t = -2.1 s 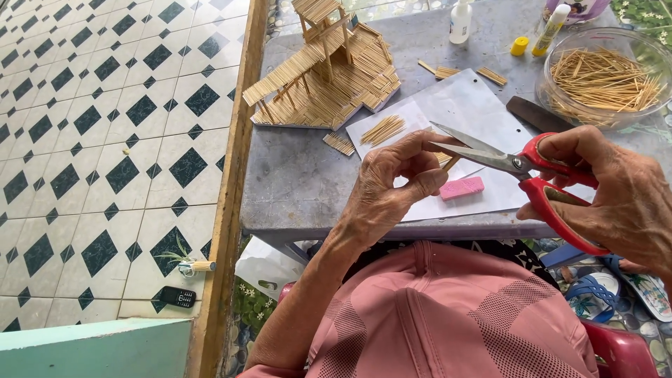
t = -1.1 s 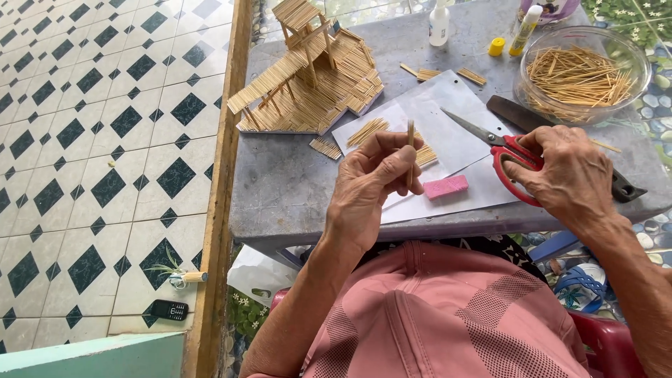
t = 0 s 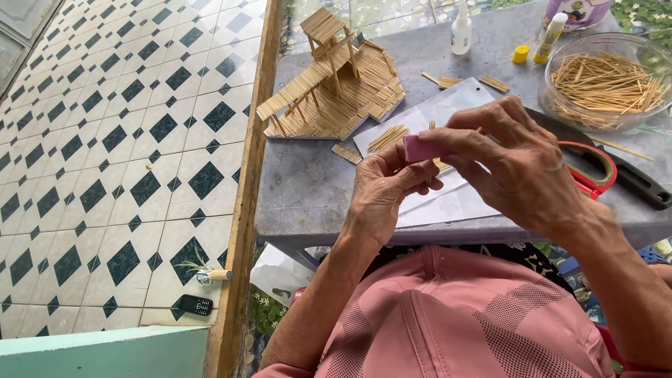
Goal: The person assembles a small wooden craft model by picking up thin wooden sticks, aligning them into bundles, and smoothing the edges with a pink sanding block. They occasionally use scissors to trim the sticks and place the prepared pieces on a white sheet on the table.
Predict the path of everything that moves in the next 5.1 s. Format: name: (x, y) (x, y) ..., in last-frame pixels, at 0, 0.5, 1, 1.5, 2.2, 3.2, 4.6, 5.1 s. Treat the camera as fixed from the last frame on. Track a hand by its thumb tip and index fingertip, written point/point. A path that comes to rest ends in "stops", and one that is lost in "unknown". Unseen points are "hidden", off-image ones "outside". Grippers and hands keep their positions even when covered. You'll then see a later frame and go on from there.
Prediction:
pink sanding block: (424, 148) (468, 112) (463, 116) (451, 127) (466, 118) (459, 191) (468, 184) (459, 153)
small bundle of thin wooden sticks: (433, 142) (427, 149) (428, 152) (430, 158) (435, 155) (431, 158) (421, 148) (447, 165)
left hand: (434, 165)/(432, 157) (430, 164)/(432, 151) (433, 168)/(430, 157) (431, 167)/(437, 157) (436, 171)/(441, 165) (431, 167)/(437, 168) (433, 165)/(432, 160) (452, 177)/(452, 178)
right hand: (442, 153)/(427, 134) (475, 122)/(476, 103) (476, 132)/(465, 109) (468, 141)/(454, 119) (479, 134)/(467, 111) (481, 163)/(469, 144) (464, 190)/(462, 182) (473, 165)/(459, 137)

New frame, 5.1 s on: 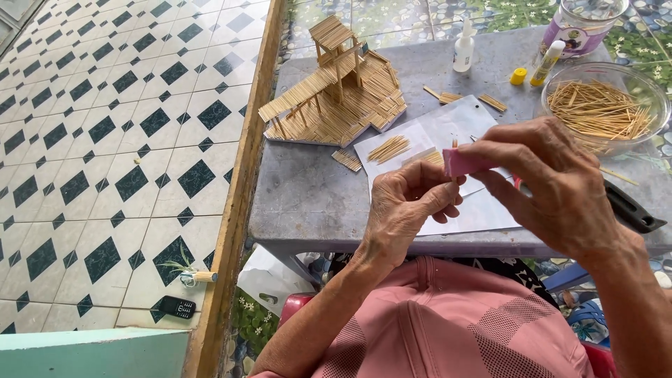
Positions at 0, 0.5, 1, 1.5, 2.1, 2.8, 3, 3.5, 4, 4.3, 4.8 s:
pink sanding block: (467, 162) (509, 131) (479, 147) (505, 131) (496, 150) (466, 158) (473, 156) (492, 134) (478, 138) (473, 145) (441, 174)
right hand: (477, 175)/(468, 147) (509, 149)/(519, 115) (486, 157)/(485, 130) (515, 155)/(521, 114) (502, 165)/(507, 130) (472, 163)/(473, 140) (478, 165)/(483, 138) (498, 146)/(511, 115) (484, 149)/(490, 127) (486, 155)/(490, 129) (469, 172)/(465, 148)

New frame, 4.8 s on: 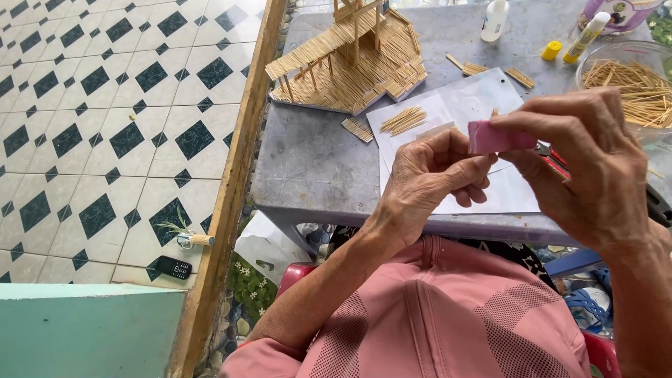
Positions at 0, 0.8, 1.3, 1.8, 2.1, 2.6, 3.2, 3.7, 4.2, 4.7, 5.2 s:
pink sanding block: (499, 138) (524, 116) (531, 105) (491, 165) (491, 165) (491, 165) (489, 170) (535, 116) (521, 118) (522, 113) (560, 107)
small bundle of thin wooden sticks: (491, 150) (487, 136) (483, 136) (499, 136) (543, 178) (523, 141) (474, 116) (478, 129) (486, 139) (486, 135) (493, 140)
left hand: (489, 160)/(484, 164) (486, 159)/(487, 158) (485, 161)/(481, 160) (488, 160)/(488, 158) (523, 199)/(536, 214) (507, 169)/(505, 159) (468, 138)/(471, 135) (479, 155)/(481, 151) (487, 162)/(485, 162) stops
right hand: (503, 146)/(505, 118) (521, 135)/(543, 100) (523, 122)/(539, 89) (495, 165)/(491, 157) (550, 177)/(526, 179) (511, 153)/(518, 149) (485, 182)/(485, 173) (525, 149)/(557, 104) (517, 130)/(529, 105) (516, 134)/(531, 102) (553, 138)/(575, 86)

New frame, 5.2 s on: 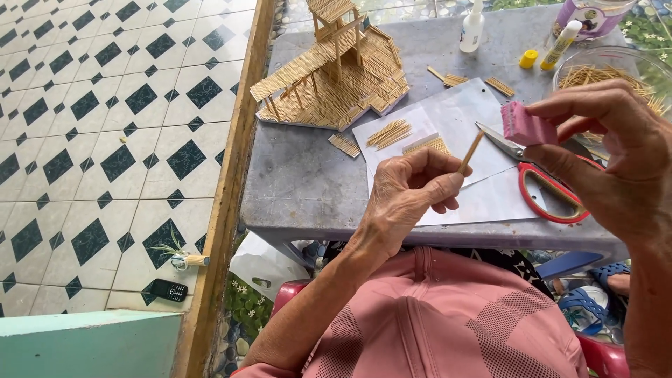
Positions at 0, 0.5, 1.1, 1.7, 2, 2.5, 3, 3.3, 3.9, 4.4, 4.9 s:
pink sanding block: (527, 126) (485, 143) (485, 179) (485, 179) (480, 180) (476, 147) (496, 131) (494, 134) (465, 187) stops
small bundle of thin wooden sticks: (469, 156) (460, 162) (480, 157) (483, 164) (466, 150) (456, 156) (456, 149) (454, 145) (454, 169) (407, 128) (389, 132)
left hand: (461, 177)/(466, 174) (464, 174)/(462, 176) (471, 179)/(472, 182) (477, 183)/(476, 182) (462, 174)/(464, 172) (455, 172)/(456, 166) (452, 175)/(456, 169) (451, 171)/(454, 168) (430, 173)/(430, 178) (373, 137)/(375, 114) (322, 111)/(325, 99)
right hand: (527, 152)/(544, 102) (489, 155)/(494, 127) (504, 163)/(488, 134) (489, 155)/(487, 148) (469, 189)/(474, 173) (480, 162)/(490, 131) (494, 146)/(498, 122) (501, 154)/(500, 121) (466, 170)/(457, 157) (427, 120)/(430, 113) (394, 128)/(396, 123)

